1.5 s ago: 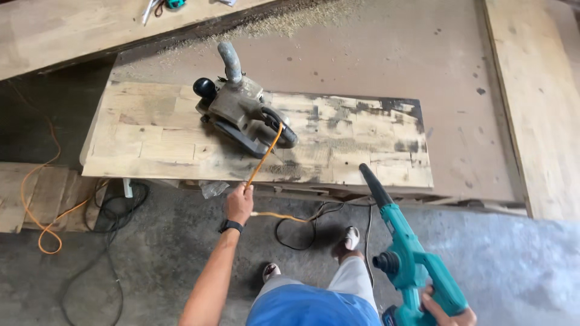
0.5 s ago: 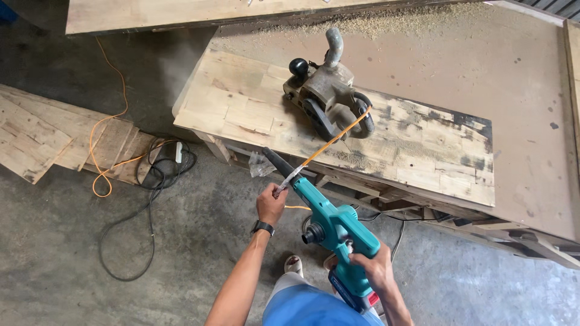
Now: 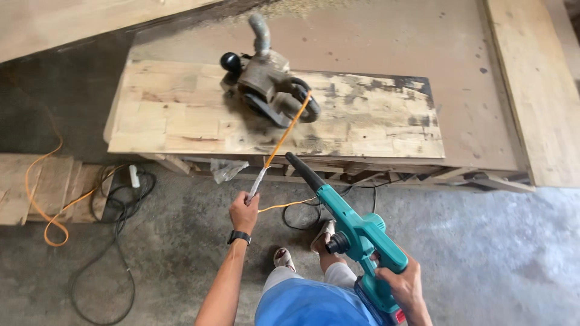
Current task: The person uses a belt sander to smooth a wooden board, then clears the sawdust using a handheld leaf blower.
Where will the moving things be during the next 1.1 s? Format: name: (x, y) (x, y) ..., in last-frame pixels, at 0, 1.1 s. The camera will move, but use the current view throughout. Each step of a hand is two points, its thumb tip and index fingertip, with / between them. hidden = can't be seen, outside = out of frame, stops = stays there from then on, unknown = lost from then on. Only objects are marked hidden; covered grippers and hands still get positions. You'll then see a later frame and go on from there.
teal cordless leaf blower: (361, 239) (461, 238)
right hand: (377, 272)/(376, 261) (468, 270)/(471, 258)

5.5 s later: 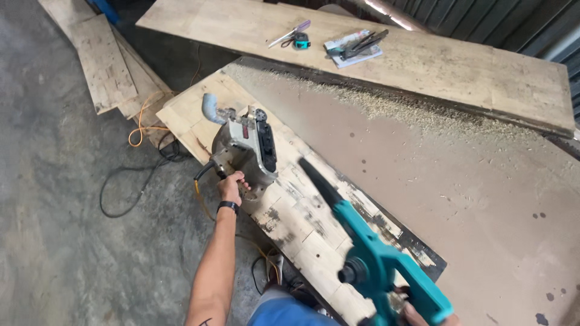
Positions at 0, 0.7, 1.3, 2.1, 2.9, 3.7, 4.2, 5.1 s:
teal cordless leaf blower: (373, 264) (349, 243) (354, 180) (351, 143) (372, 184) (382, 189) (383, 185) (379, 180)
right hand: (397, 298)/(398, 283) (373, 267)/(373, 259) (373, 193)/(375, 192) (378, 136)/(376, 129) (409, 189)/(404, 183) (423, 188)/(419, 182) (422, 185)/(410, 175) (415, 181)/(407, 173)

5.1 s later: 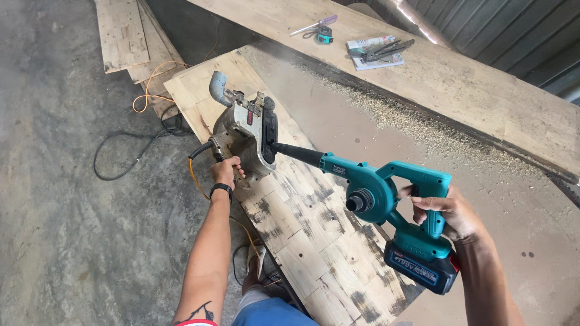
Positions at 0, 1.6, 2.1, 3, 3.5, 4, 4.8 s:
grey belt sander with orange cord: (246, 134) (249, 136) (257, 139) (263, 140) (258, 137) (268, 143) (268, 167)
teal cordless leaf blower: (376, 194) (368, 222) (418, 299) outside hidden hidden hidden
left hand: (239, 160)/(239, 162) (243, 159)/(244, 160) (264, 164)/(261, 163) (268, 166)/(257, 167) (249, 215)/(251, 208) (250, 116)/(253, 108) (270, 130)/(261, 131)
right hand: (413, 202)/(405, 192) (375, 254)/(379, 254) unknown

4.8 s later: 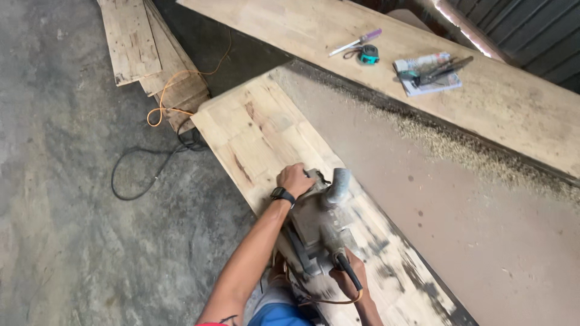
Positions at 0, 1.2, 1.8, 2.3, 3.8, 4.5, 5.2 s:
grey belt sander with orange cord: (317, 225) (261, 170) (310, 241) (299, 190) (343, 202) (283, 195) (286, 234)
left hand: (316, 179)/(304, 178) (240, 131)/(239, 132) (292, 191)/(287, 195) (289, 145)/(277, 146) (332, 152)/(328, 157) (269, 147)/(260, 147) (268, 182)/(259, 181)
right hand: (334, 276)/(342, 267) (276, 205)/(280, 198) (326, 284)/(333, 277) (311, 232)/(316, 225) (350, 248)/(359, 245) (294, 236)/(296, 228) (303, 278)/(304, 267)

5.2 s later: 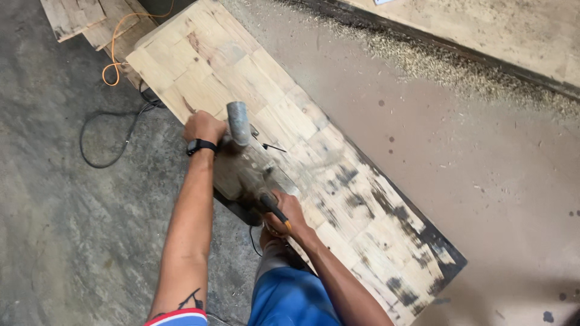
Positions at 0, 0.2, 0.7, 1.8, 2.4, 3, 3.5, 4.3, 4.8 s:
grey belt sander with orange cord: (245, 174) (270, 208) (263, 206) (264, 198) (256, 197) (237, 153) (295, 210) (246, 167) (258, 160)
left hand: (219, 122)/(211, 122) (244, 155)/(236, 154) (232, 155)/(229, 157) (234, 148)/(226, 151) (233, 145)/(220, 145) (208, 107)/(197, 109) (266, 158)/(262, 158) (217, 119)/(206, 121) (234, 109)/(219, 111)
right hand: (267, 215)/(269, 204) (292, 250)/(294, 238) (280, 245)/(283, 234) (283, 237)/(283, 227) (277, 233)/(281, 226) (263, 191)/(266, 182) (318, 252)/(321, 244) (269, 206)/(270, 194) (283, 199)/(287, 189)

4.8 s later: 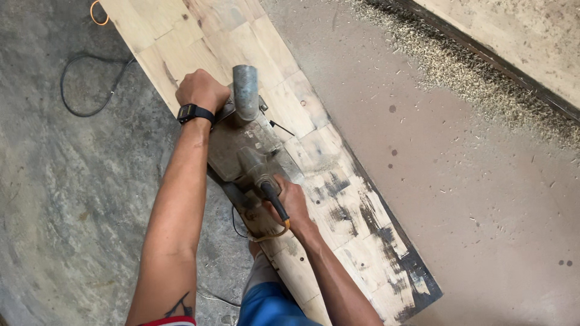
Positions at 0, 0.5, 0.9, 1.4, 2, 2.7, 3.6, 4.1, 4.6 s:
grey belt sander with orange cord: (245, 152) (284, 137) (314, 126) (330, 130) (299, 141) (250, 156) (209, 155) (230, 123) (281, 125)
left hand: (225, 88)/(208, 87) (266, 73)/(256, 72) (302, 62)/(293, 58) (321, 65)/(314, 62) (290, 76)/(277, 71) (230, 90)/(218, 92) (183, 96)/(172, 95) (209, 64)/(196, 62) (270, 62)/(254, 55)
right hand: (265, 201)/(272, 190) (301, 186)/(302, 182) (323, 182)/(330, 175) (336, 185)/(350, 181) (310, 190)/(315, 189) (266, 205)/(270, 194) (232, 205)/(238, 193) (252, 178)/(258, 170) (293, 178)/(294, 171)

